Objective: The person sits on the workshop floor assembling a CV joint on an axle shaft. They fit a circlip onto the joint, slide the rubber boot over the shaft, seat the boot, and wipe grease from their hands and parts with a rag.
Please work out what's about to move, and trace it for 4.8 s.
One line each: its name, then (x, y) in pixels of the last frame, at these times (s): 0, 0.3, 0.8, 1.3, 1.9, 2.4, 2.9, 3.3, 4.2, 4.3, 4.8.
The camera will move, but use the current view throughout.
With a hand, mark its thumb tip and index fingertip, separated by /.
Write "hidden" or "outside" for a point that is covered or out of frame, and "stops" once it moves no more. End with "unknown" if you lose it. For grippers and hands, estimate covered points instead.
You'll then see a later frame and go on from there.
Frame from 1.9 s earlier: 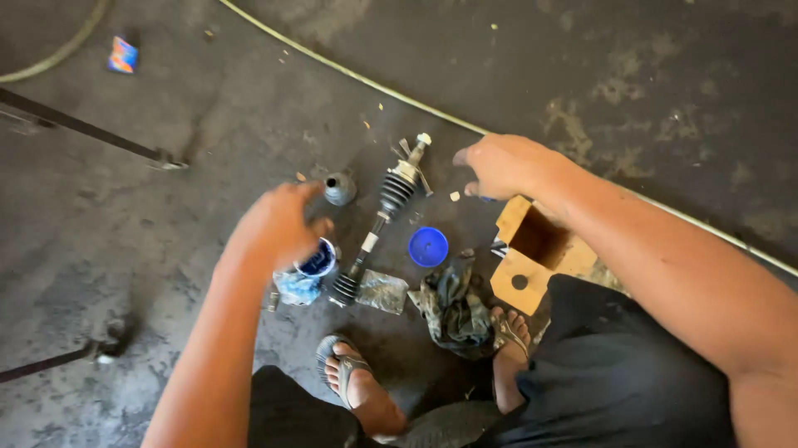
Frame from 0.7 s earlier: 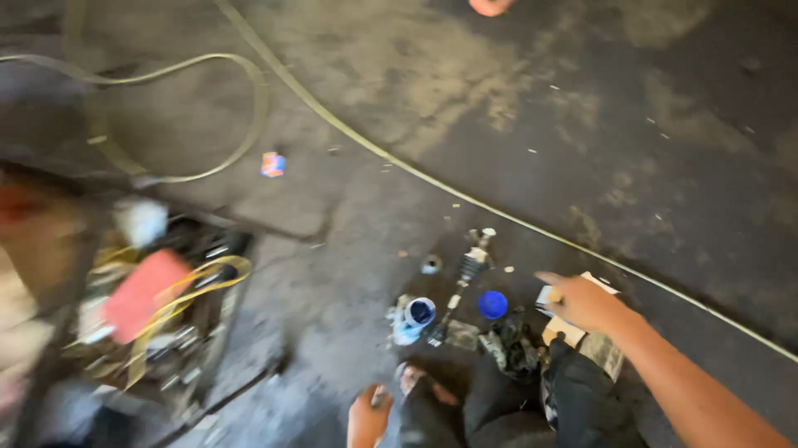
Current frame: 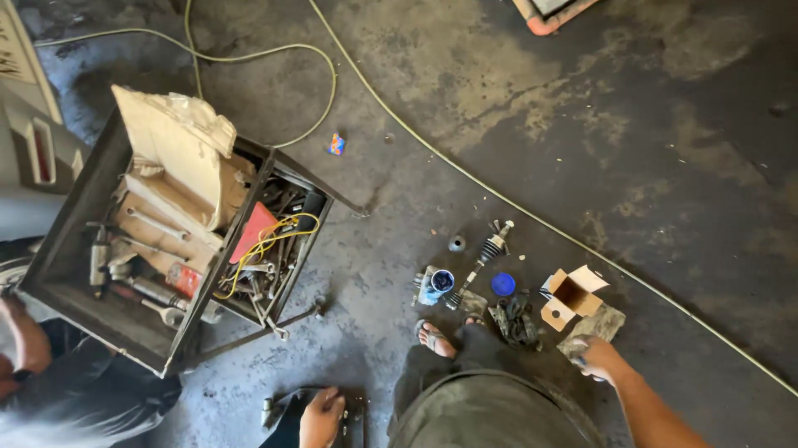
large worn cardboard sheet: (175, 152) (175, 152) (175, 152) (180, 70) (43, 135) outside (18, 170) (114, 96) hidden hidden hidden
left hand: (351, 434)/(347, 421) (336, 413)/(330, 406) (211, 288)/(205, 282) (239, 124)/(225, 122) (82, 183)/(43, 177) (26, 199)/outside (83, 236)/(41, 228) (198, 187)/(185, 172) (433, 267)/(430, 262) (464, 283)/(464, 270) (493, 256)/(488, 249)
right hand: (579, 362)/(572, 345) (546, 321)/(545, 307) (521, 317)/(519, 311) (445, 319)/(450, 304) (404, 277)/(411, 259) (334, 244)/(336, 224) (258, 219)/(252, 198) (356, 249)/(362, 230) (577, 279)/(577, 267) (575, 265)/(574, 256) (532, 247)/(534, 242)

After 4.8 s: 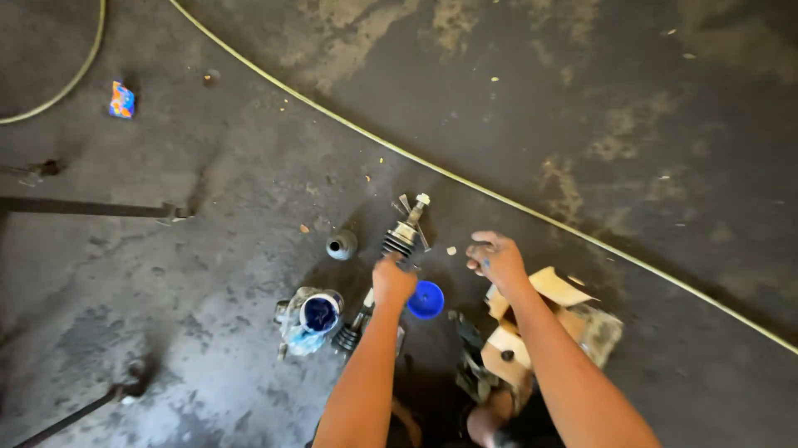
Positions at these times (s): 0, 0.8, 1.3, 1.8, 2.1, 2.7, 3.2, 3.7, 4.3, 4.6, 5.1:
CV axle shaft with black rubber boots: (383, 274) (392, 254) (395, 279) (369, 341) (374, 334) (410, 355) (439, 391) (418, 349) (412, 349) (410, 350) (404, 356)
left hand: (409, 272)/(399, 258) (407, 246)/(395, 245) (436, 291)/(409, 270) (405, 302)/(382, 308) (389, 313)/(371, 319) (430, 346)/(396, 309) (430, 390)/(418, 304) (396, 336)/(381, 273) (403, 354)/(375, 285) (405, 364)/(365, 289) (416, 387)/(366, 302)
right hand: (472, 246)/(474, 235) (452, 220)/(455, 208) (491, 326)/(469, 261) (429, 365)/(442, 304) (416, 369)/(442, 286) (426, 393)/(425, 302) (466, 401)/(445, 293) (446, 354)/(429, 269) (412, 371)/(427, 305) (411, 385)/(426, 318) (423, 400)/(433, 333)

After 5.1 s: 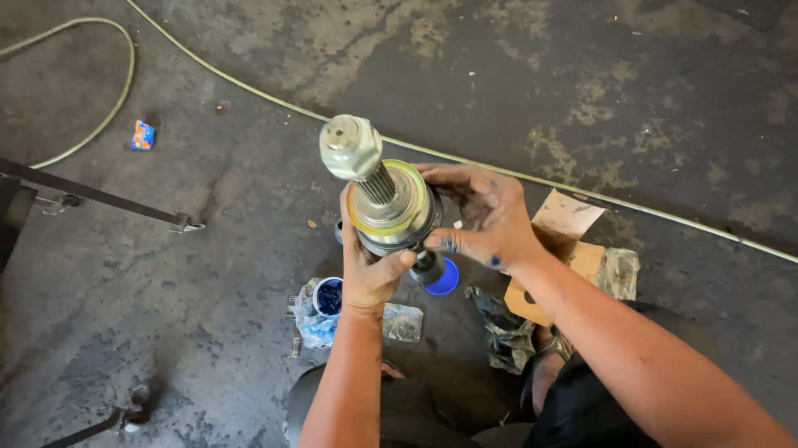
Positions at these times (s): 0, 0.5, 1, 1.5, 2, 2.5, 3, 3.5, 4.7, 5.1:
CV axle shaft with black rubber boots: (399, 224) (381, 239) (376, 251) (359, 243) (363, 246) (377, 243) (382, 243) (385, 244) stops
left hand: (414, 256)/(357, 175) (413, 268)/(370, 214) (405, 282)/(369, 234) (378, 267)/(344, 233) (382, 271)/(348, 234) (390, 269)/(366, 223) (389, 272)/(373, 227) (389, 274)/(378, 229) (391, 278)/(381, 233) (394, 280)/(386, 232)
right hand: (419, 250)/(422, 180) (402, 250)/(395, 198) (397, 266)/(384, 222) (373, 248)/(374, 230) (381, 258)/(369, 222) (395, 255)/(394, 226) (396, 253)/(401, 230) (397, 256)/(401, 228) stops

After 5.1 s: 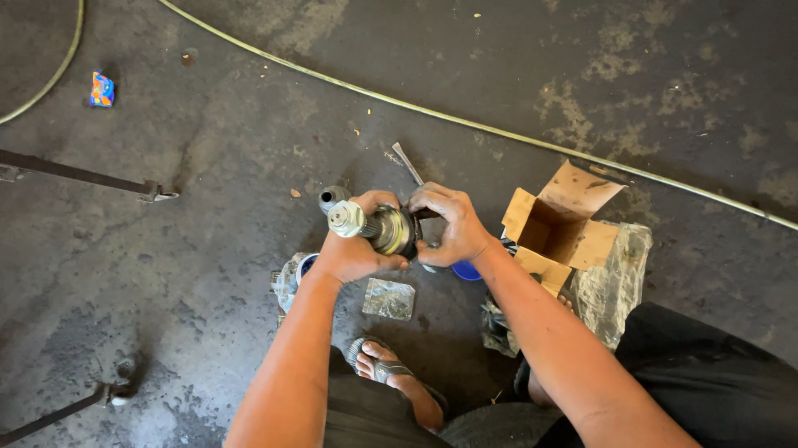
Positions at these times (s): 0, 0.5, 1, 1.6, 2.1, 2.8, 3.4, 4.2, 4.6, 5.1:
CV axle shaft with black rubber boots: (397, 233) (399, 233) (401, 232) (398, 232) (403, 228) (403, 216) (409, 216) stops
left hand: (407, 268)/(396, 210) (407, 272)/(399, 213) (410, 269)/(399, 211) (408, 270)/(398, 213) (408, 263)/(395, 208) (404, 208)/(386, 180) (407, 246)/(393, 178) (405, 247)/(397, 181) (409, 252)/(398, 185) (415, 256)/(403, 186)
right hand: (417, 246)/(413, 214) (415, 245)/(416, 211) (412, 244)/(414, 211) (414, 245)/(416, 212) (406, 241)/(410, 209) (414, 201)/(409, 179) (424, 197)/(416, 177) (426, 199)/(418, 184) (419, 198)/(410, 186) (428, 191)/(419, 179)

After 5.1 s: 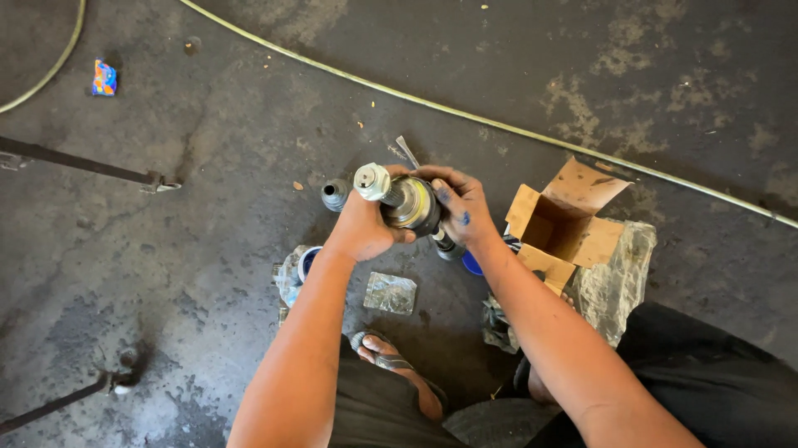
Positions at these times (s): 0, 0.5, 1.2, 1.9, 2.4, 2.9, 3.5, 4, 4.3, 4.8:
CV axle shaft with black rubber boots: (418, 210) (416, 204) (430, 219) (425, 225) (426, 259) stops
dirty greasy rag: (499, 325) (499, 325) (499, 325) (499, 325) (522, 340) (524, 439) outside outside (400, 431) outside
left hand: (416, 248)/(406, 177) (424, 229)/(403, 166) (406, 202)/(365, 143) (397, 211)/(373, 166) (442, 230)/(421, 185) (455, 242)/(445, 219) (444, 212)/(405, 156) (385, 166)/(370, 153) (423, 171)/(380, 148) (403, 173)/(426, 166)
right hand: (431, 183)/(422, 170) (434, 226)/(424, 182) (413, 224)/(420, 227) (420, 240)/(427, 241) (505, 325)/(511, 321) (527, 262)/(526, 260) (470, 150)/(524, 109) (419, 240)/(421, 168) (425, 232)/(412, 174) (436, 265)/(436, 180)

